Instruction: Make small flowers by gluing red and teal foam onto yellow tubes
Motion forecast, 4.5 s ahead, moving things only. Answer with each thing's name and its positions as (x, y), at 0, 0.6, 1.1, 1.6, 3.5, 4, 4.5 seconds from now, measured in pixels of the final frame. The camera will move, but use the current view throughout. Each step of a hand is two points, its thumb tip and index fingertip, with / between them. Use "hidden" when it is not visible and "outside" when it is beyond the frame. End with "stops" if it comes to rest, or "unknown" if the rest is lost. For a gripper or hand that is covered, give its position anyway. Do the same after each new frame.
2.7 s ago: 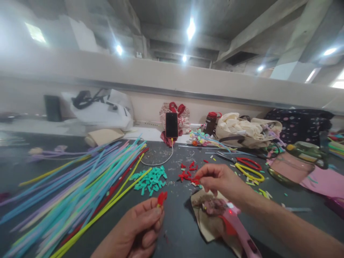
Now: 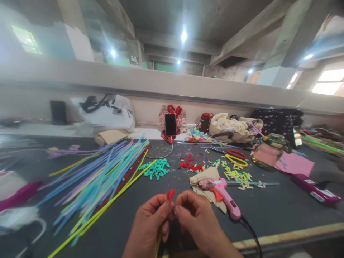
yellow stem with red flower head: (163, 224) (158, 229) (157, 226) (160, 222) (212, 211) (199, 217) (184, 204)
pink hot glue gun: (221, 191) (221, 191) (221, 191) (221, 191) (229, 183) (246, 166) (223, 180)
left hand: (176, 202)/(173, 210) (163, 196)/(167, 196) (161, 200)/(164, 201) (166, 207)/(164, 205) (215, 212)/(220, 220) (214, 194)/(214, 203) (187, 178)/(189, 182)
right hand: (175, 208)/(175, 214) (193, 199)/(186, 202) (241, 199)/(236, 205) (242, 196)/(236, 198) (235, 187)/(237, 196) (248, 178)/(244, 169) (220, 190)/(215, 182)

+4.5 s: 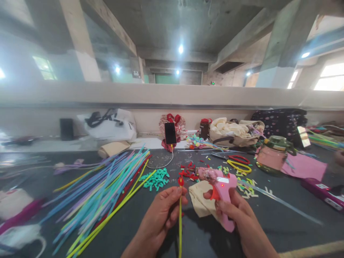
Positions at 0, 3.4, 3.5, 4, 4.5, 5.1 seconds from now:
yellow stem with red flower head: (181, 218) (174, 218) (174, 218) (175, 218) (174, 220) (155, 241)
pink hot glue gun: (221, 189) hidden hidden hidden (217, 206) (213, 195)
left hand: (183, 189)/(187, 193) (179, 190)/(177, 199) (179, 191)/(176, 198) (180, 191)/(177, 198) (179, 189)/(176, 197) (160, 204)/(157, 212)

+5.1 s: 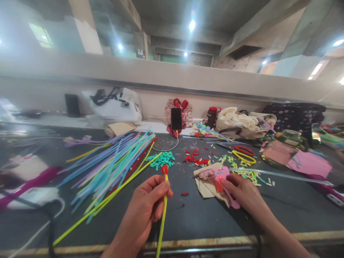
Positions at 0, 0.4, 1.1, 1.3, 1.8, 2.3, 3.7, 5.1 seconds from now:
yellow stem with red flower head: (164, 212) (152, 218) (177, 217) (178, 216) (130, 225) (137, 226) (139, 227) (169, 204)
small red foam piece: (184, 194) (184, 194) (186, 202) (187, 199) (203, 195) (200, 202) (194, 202) (193, 196)
left hand: (169, 182)/(166, 188) (158, 188)/(157, 199) (184, 195)/(183, 208) (185, 194)/(183, 210) (182, 201)/(184, 210) (186, 204)/(193, 210) (188, 202)/(190, 211) (185, 199)/(187, 207)
right hand: (224, 180)/(226, 185) (193, 195)/(190, 197) (190, 205)/(189, 213) (190, 200)/(190, 206) (209, 192)/(210, 200) (204, 200)/(208, 207) (201, 199)/(200, 205) (205, 186)/(196, 193)

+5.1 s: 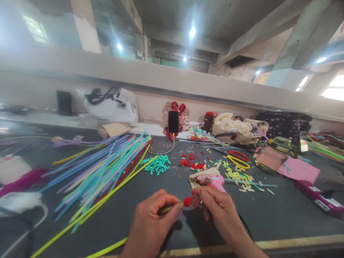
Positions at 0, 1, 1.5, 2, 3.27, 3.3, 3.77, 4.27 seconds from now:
yellow stem with red flower head: (164, 211) (181, 205) (180, 201) (182, 200) (180, 206) (180, 206) (169, 216) (166, 217)
left hand: (181, 205)/(182, 214) (184, 202)/(178, 213) (182, 198)/(178, 204) (185, 204)/(181, 210) (182, 210)/(186, 208) (182, 210)/(186, 209) (182, 210)/(185, 213) (181, 207)/(183, 209)
right hand: (200, 192)/(192, 198) (189, 210)/(184, 196) (188, 207)/(185, 191) (191, 210)/(189, 187) (193, 209)/(190, 186) (194, 208)/(192, 185) (192, 208)/(190, 204) (189, 206)/(187, 205)

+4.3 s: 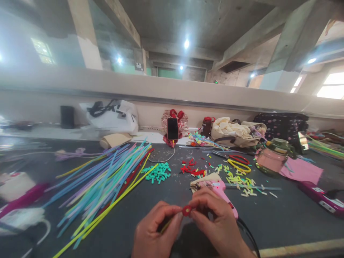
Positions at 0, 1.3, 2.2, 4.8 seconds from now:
yellow stem with red flower head: (168, 226) (178, 200) (156, 221) (152, 235)
small red foam piece: (187, 211) (182, 195) (160, 176) (176, 167)
left hand: (182, 216)/(185, 217) (179, 203)/(174, 199) (161, 186)/(162, 185) (177, 173)/(176, 174)
right hand: (190, 214)/(188, 213) (193, 208)/(185, 206) (183, 214)/(175, 203) unknown

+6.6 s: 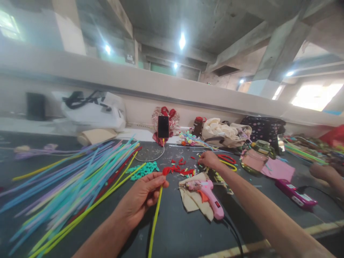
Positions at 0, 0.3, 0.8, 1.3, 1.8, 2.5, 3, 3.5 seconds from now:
yellow stem with red flower head: (156, 213) (157, 216) (156, 220) (156, 223) (155, 225) (156, 220) (175, 229) (175, 235)
small red foam piece: (166, 171) (166, 171) (165, 173) (166, 173) (168, 178) (166, 174) (198, 195) (202, 208)
small red foam piece: hidden hidden (173, 173) (170, 182) (171, 186) (171, 181) (199, 204) hidden
left hand: (166, 178)/(162, 180) (166, 180)/(163, 180) (168, 180)/(167, 187) (169, 183)/(167, 189) (171, 187)/(169, 193) (170, 182)/(167, 191) (197, 203)/(195, 207) (202, 212)/(198, 219)
right hand: (199, 161)/(199, 159) (196, 157)/(196, 156) (178, 175)/(174, 172) (172, 184)/(172, 188) (174, 187)/(174, 189) (208, 185)/(204, 186) (214, 200)/(218, 209) (217, 199)/(219, 208)

